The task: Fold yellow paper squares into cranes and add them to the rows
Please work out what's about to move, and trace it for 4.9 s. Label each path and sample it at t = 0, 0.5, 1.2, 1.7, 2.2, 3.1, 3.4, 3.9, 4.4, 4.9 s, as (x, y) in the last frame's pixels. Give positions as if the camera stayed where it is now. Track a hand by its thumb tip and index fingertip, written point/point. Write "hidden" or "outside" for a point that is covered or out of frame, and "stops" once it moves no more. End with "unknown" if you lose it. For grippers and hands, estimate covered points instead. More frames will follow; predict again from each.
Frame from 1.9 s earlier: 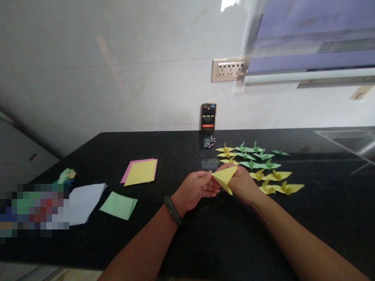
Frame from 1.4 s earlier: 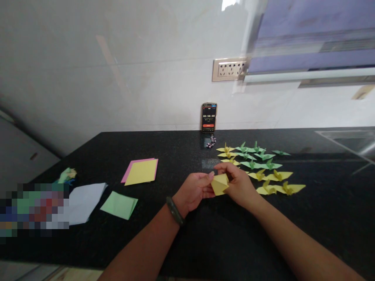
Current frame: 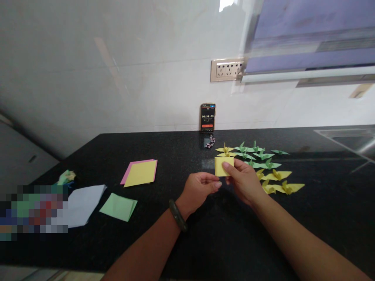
folded yellow paper: (224, 166) (219, 169) (214, 168) (214, 169) (218, 182) (225, 174) (225, 174) (222, 179) (222, 179) (223, 182)
left hand: (224, 184)/(220, 181) (221, 179)/(220, 181) (211, 171)/(212, 175) (205, 166)/(209, 174) (213, 173)/(215, 177) (215, 176)/(217, 172) (214, 175)/(216, 172) (216, 176)/(217, 174) (213, 174)/(213, 177) (213, 174)/(214, 177)
right hand: (223, 164)/(223, 168) (217, 169)/(217, 173) (225, 164)/(220, 158) (225, 166)/(219, 162) (216, 180)/(212, 168) (215, 177)/(215, 174) (213, 177)/(216, 175) (214, 177)/(215, 176) (213, 177)/(214, 180) (212, 177)/(218, 178)

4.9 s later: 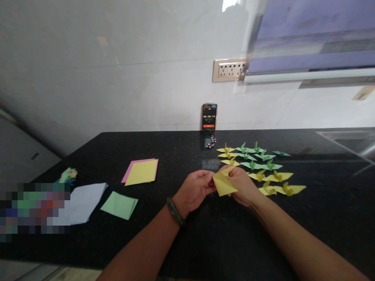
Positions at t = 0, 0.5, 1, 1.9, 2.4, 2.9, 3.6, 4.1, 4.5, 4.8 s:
folded yellow paper: (224, 183) (220, 173) (222, 178) (214, 174) (211, 174) (209, 172) (210, 172) (210, 174) (213, 175) (219, 182)
left hand: (214, 174)/(215, 177) (211, 171)/(215, 180) (213, 172)/(216, 177) (212, 175)/(215, 172) (193, 159)/(214, 168) (212, 171)/(215, 165) (206, 166)/(204, 161) (215, 174)/(217, 173) (219, 175)/(219, 176) (220, 179)/(220, 185)
right hand: (213, 177)/(219, 179) (220, 180)/(213, 173) (218, 172)/(218, 167) (221, 176)/(215, 172) (218, 178)/(210, 170) (221, 168)/(222, 162) (218, 171)/(221, 176) (217, 173)/(218, 178) stops

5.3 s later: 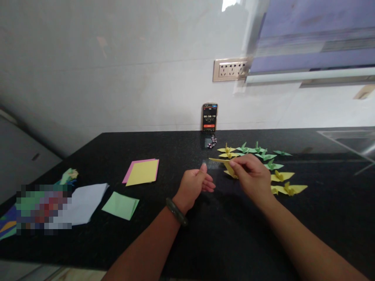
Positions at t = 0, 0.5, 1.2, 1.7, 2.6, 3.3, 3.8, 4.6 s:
folded yellow paper: (226, 165) (212, 168) (214, 177) (214, 177) (214, 177) (211, 174) (210, 173) (221, 177)
left hand: (208, 164)/(212, 180) (213, 170)/(214, 175) (208, 168)/(207, 182) (209, 168)/(209, 183) (209, 168)/(210, 181) (208, 166)/(209, 178) (207, 166)/(206, 175) (215, 171)/(221, 185)
right hand: (231, 163)/(229, 166) (222, 172)/(220, 169) (217, 174)/(216, 178) (216, 174)/(215, 179) (216, 173)/(215, 179) (212, 186)/(213, 178) (214, 182)/(212, 178) (221, 177)/(218, 178)

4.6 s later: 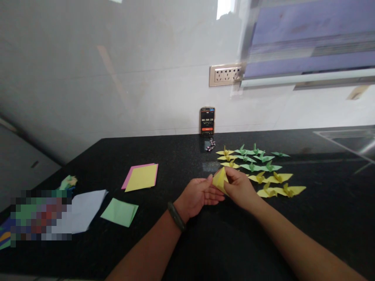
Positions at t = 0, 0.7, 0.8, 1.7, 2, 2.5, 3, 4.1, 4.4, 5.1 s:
folded yellow paper: (220, 180) (221, 188) (220, 187) (215, 172) (215, 174) (217, 175) (218, 174) (217, 177) (213, 171) (211, 168)
left hand: (213, 174)/(221, 188) (213, 180)/(221, 188) (212, 178)/(220, 188) (215, 177)/(215, 182) (216, 178)/(215, 188) (217, 180)/(215, 186) (217, 181)/(214, 190) (218, 182)/(217, 191) (215, 177)/(214, 187) (210, 175)/(212, 185)
right hand: (220, 180)/(217, 181) (220, 187)/(217, 188) (220, 187)/(217, 186) (218, 174)/(219, 176) (218, 174)/(217, 176) (214, 177)/(215, 180) (216, 175)/(218, 180) (220, 169)/(222, 177) (213, 176)/(218, 181) (219, 169)/(226, 178)

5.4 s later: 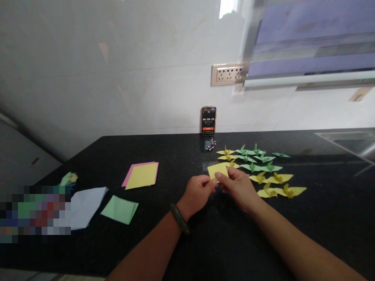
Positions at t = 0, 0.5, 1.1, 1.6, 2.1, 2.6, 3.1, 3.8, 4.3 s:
folded yellow paper: (218, 171) (216, 183) (213, 175) (209, 174) (209, 175) (212, 179) (210, 181) (211, 181) (210, 184)
left hand: (217, 180)/(216, 190) (213, 174)/(212, 180) (211, 173)/(210, 170) (209, 171)/(207, 172) (211, 173)/(207, 172) (209, 172)/(212, 172) (208, 171)/(210, 175) (209, 173)/(210, 178) (211, 175)/(210, 179)
right hand: (216, 172)/(216, 177) (215, 174)/(218, 183) (216, 175)/(219, 178) (217, 173)/(222, 175) (215, 176)/(219, 177) (218, 174)/(217, 175) (217, 182)/(207, 178) (216, 183)/(206, 181) (215, 185)/(207, 185)

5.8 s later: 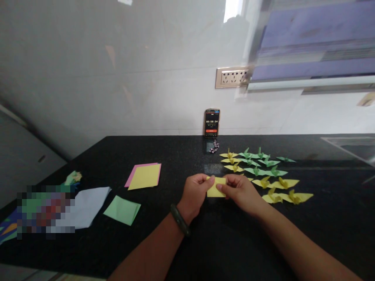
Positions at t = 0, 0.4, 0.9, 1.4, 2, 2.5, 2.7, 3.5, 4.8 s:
folded yellow paper: (216, 187) (219, 186) (221, 188) (210, 175) (210, 176) (210, 176) (210, 176) (213, 176) (216, 178)
left hand: (217, 177)/(215, 186) (218, 179)/(214, 181) (221, 187)/(219, 193) (211, 175)/(211, 179) (210, 174)/(210, 180) (209, 175)/(210, 179) (209, 175)/(210, 179) (212, 175)/(214, 179) (217, 184)/(220, 187)
right hand: (217, 185)/(227, 192) (218, 182)/(226, 189) (222, 179)/(218, 180) (222, 185)/(217, 177) (223, 180)/(219, 179) (220, 181)/(220, 181) (219, 181)/(219, 184) (224, 181)/(215, 181) (221, 178)/(222, 180)

